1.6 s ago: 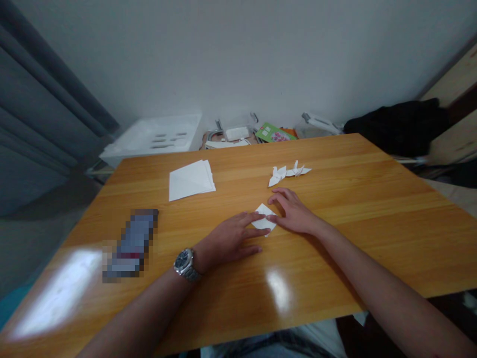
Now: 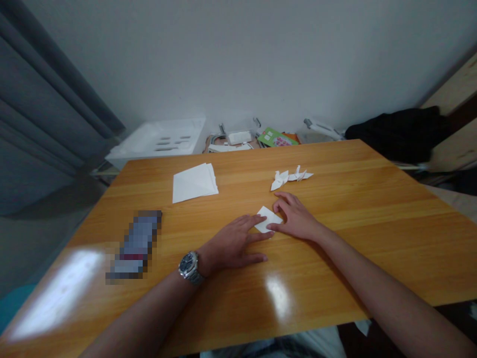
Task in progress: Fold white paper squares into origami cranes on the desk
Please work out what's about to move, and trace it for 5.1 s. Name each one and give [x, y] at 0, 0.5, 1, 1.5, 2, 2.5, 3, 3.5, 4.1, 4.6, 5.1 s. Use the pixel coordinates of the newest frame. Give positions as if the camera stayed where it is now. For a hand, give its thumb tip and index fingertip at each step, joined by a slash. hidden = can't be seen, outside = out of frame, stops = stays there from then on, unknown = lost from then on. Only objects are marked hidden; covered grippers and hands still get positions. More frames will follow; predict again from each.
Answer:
folded white paper square: [268, 221] [267, 221] [267, 221] [264, 218] [257, 212] [258, 216] [257, 218] [256, 220] [256, 220] [256, 220] [261, 217]
left hand: [265, 262]/[273, 236] [264, 260]/[273, 236] [266, 260]/[274, 236] [265, 252]/[272, 231] [260, 241]/[265, 220] [257, 233]/[257, 217] [256, 226]/[256, 220] [253, 222]/[253, 222] [253, 222]/[252, 222] [253, 222]/[254, 220] [261, 239]/[264, 222]
right hand: [270, 228]/[277, 214] [273, 210]/[278, 210] [273, 211]/[278, 210] [274, 209]/[274, 206] [271, 220]/[262, 214] [270, 223]/[263, 218] [268, 223]/[262, 218] [265, 221]/[263, 223] [264, 223]/[259, 221] [266, 227]/[258, 220] [273, 221]/[262, 212]

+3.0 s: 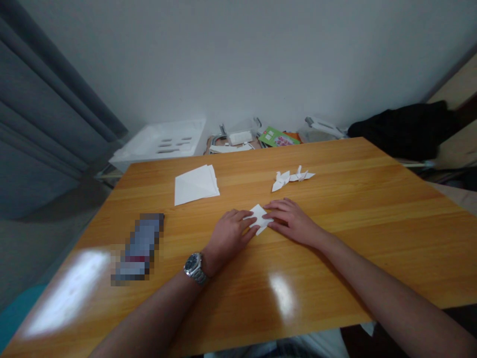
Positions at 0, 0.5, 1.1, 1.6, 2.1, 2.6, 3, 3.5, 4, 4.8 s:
left hand: [257, 227]/[257, 221] [254, 223]/[255, 223] [254, 223]/[253, 223] [254, 223]/[255, 221] [262, 240]/[266, 224] [265, 245]/[268, 226] stops
right hand: [270, 224]/[263, 219] [266, 223]/[264, 224] [266, 225]/[261, 223] [267, 228]/[260, 221] [275, 222]/[264, 213] [277, 221]/[266, 213] [277, 220]/[266, 214] [278, 217]/[268, 211] [277, 217]/[268, 212] [278, 222]/[267, 217]

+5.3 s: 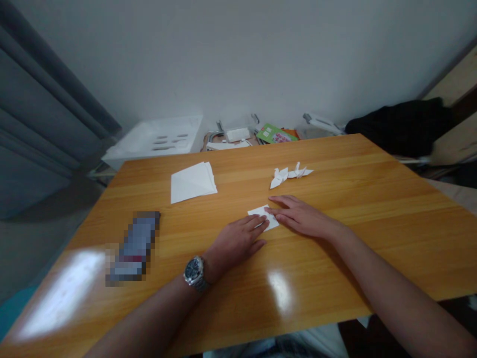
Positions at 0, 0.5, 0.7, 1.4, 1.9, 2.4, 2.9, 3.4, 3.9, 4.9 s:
folded white paper square: [263, 218] [263, 218] [263, 218] [260, 215] [260, 215] [260, 215] [259, 215] [258, 214] [257, 208] [257, 207]
left hand: [264, 243]/[270, 224] [264, 242]/[270, 224] [265, 242]/[270, 224] [260, 234]/[265, 220] [263, 241]/[267, 222] [263, 242]/[267, 222] [265, 243]/[267, 221] [262, 242]/[266, 220] [255, 233]/[258, 218] [254, 231]/[257, 215]
right hand: [277, 217]/[266, 212] [277, 213]/[266, 206] [276, 211]/[267, 204] [275, 219]/[261, 210] [275, 223]/[261, 209] [276, 225]/[262, 212] [275, 216]/[266, 199] [273, 222]/[261, 208] [273, 224]/[263, 209] [270, 227]/[258, 210]

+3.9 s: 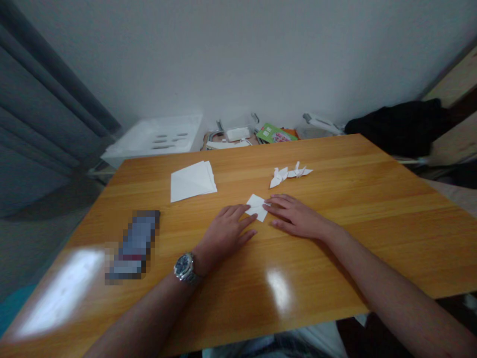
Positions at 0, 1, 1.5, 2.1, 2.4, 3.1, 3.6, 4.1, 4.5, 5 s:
right hand: [272, 224]/[262, 208] [269, 226]/[258, 210] [272, 218]/[259, 209] [277, 213]/[266, 205] [274, 218]/[265, 210] [272, 222]/[265, 222] [270, 222]/[266, 221] stops

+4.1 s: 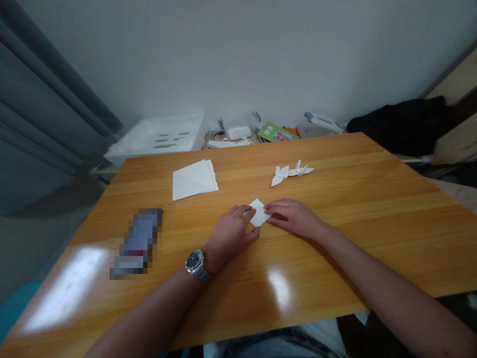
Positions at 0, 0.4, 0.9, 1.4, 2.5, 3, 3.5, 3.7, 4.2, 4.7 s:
right hand: [268, 220]/[265, 216] [269, 220]/[265, 220] [268, 222]/[264, 219] [268, 215]/[265, 216] [271, 207]/[269, 203] [272, 207]/[268, 205] [270, 218]/[261, 209] [268, 220]/[260, 212] [266, 218]/[256, 213] [265, 213]/[257, 209]

